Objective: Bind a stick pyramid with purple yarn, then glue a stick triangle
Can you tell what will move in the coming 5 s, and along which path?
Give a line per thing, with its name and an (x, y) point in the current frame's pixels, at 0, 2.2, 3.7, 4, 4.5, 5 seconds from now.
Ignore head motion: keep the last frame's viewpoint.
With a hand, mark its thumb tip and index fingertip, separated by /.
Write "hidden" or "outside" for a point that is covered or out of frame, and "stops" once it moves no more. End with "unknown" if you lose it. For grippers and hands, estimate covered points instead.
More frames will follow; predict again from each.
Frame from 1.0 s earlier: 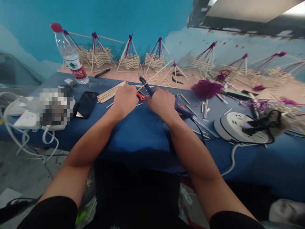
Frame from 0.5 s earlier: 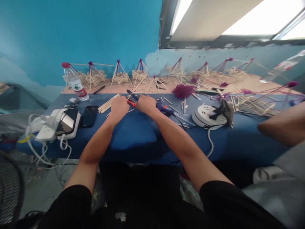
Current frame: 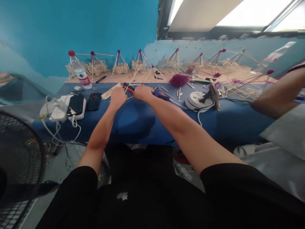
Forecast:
dark long-handled cutter: (129, 88) hidden (168, 80) stops

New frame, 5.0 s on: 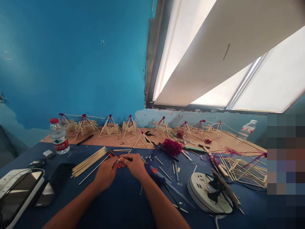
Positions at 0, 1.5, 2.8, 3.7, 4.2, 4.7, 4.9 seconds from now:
short wooden stick: hidden (118, 161) (118, 160) (112, 182) (114, 186) (111, 189) (111, 189)
short wooden stick: hidden (120, 161) (119, 160) (120, 191) (122, 190) (118, 189) (117, 189)
short wooden stick: hidden (119, 161) (118, 160) (119, 191) (120, 192) (111, 214) (110, 214)
left hand: (120, 159)/(120, 167) (122, 159)/(125, 160) (123, 159)/(124, 159) (112, 188)/(113, 185) (110, 186)/(111, 183) (103, 196)/(103, 194) (103, 200)/(104, 196)
right hand: (118, 159)/(117, 160) (114, 174)/(117, 148) (117, 172)/(119, 150) (120, 207)/(119, 181) (123, 208)/(120, 181) (118, 228)/(107, 204) (121, 224)/(111, 205)

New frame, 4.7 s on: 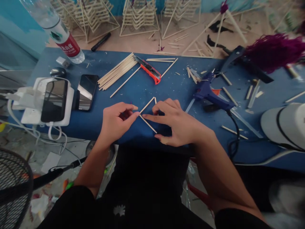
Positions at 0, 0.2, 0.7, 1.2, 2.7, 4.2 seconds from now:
short wooden stick: (148, 124) (148, 125) (146, 125) (144, 142) (151, 118) (151, 115)
left hand: (139, 111)/(138, 109) (138, 114)/(139, 110) (136, 120)/(140, 117) (150, 138)/(150, 141) (137, 117)/(142, 109) (138, 112)/(141, 110)
right hand: (155, 133)/(142, 117) (159, 131)/(148, 118) (157, 130)/(156, 133) (150, 147)/(151, 144) (165, 120)/(158, 118) (169, 117)/(161, 113)

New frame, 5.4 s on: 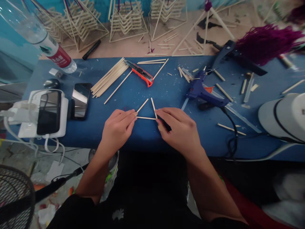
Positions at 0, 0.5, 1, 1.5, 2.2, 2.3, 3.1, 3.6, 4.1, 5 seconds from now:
short wooden stick: (146, 118) (145, 118) (144, 118) (143, 118) (139, 118) (139, 118) (144, 118) (143, 118) (143, 118) (148, 118)
left hand: (135, 118)/(139, 115) (133, 117)/(137, 117) (130, 117)/(133, 112) (129, 118)/(132, 113) (129, 116)/(132, 114) (129, 116)/(132, 114) (130, 116)/(132, 115) (129, 116)/(131, 115) (130, 116)/(131, 114) (157, 141)/(147, 105)
right hand: (160, 118)/(153, 116) (160, 119)/(151, 117) (159, 119)/(150, 108) (151, 121)/(144, 112) (146, 125)/(134, 114) (145, 125)/(134, 114) (161, 114)/(149, 104) (161, 113)/(148, 104) (158, 118)/(150, 108) (200, 104)/(202, 85)

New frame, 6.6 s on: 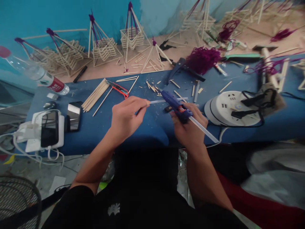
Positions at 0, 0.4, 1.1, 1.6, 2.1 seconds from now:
blue hot glue gun: (177, 107) (190, 112) (223, 125) (166, 123) hidden
translucent glue stick: (156, 102) (156, 90) (177, 95) stops
left hand: (145, 102)/(149, 107) (139, 97)/(141, 101) (139, 91)/(136, 91) (119, 123)/(123, 114) (126, 125)/(134, 116)

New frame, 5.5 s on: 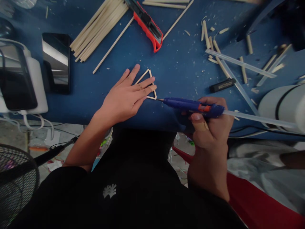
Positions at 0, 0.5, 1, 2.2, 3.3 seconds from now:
blue hot glue gun: (192, 106) (196, 105) (201, 103) (172, 100) (198, 108)
left hand: (145, 96)/(156, 89) (146, 95)/(156, 88) (131, 88)/(147, 72) (179, 125)/(175, 115) (187, 123)/(196, 109)

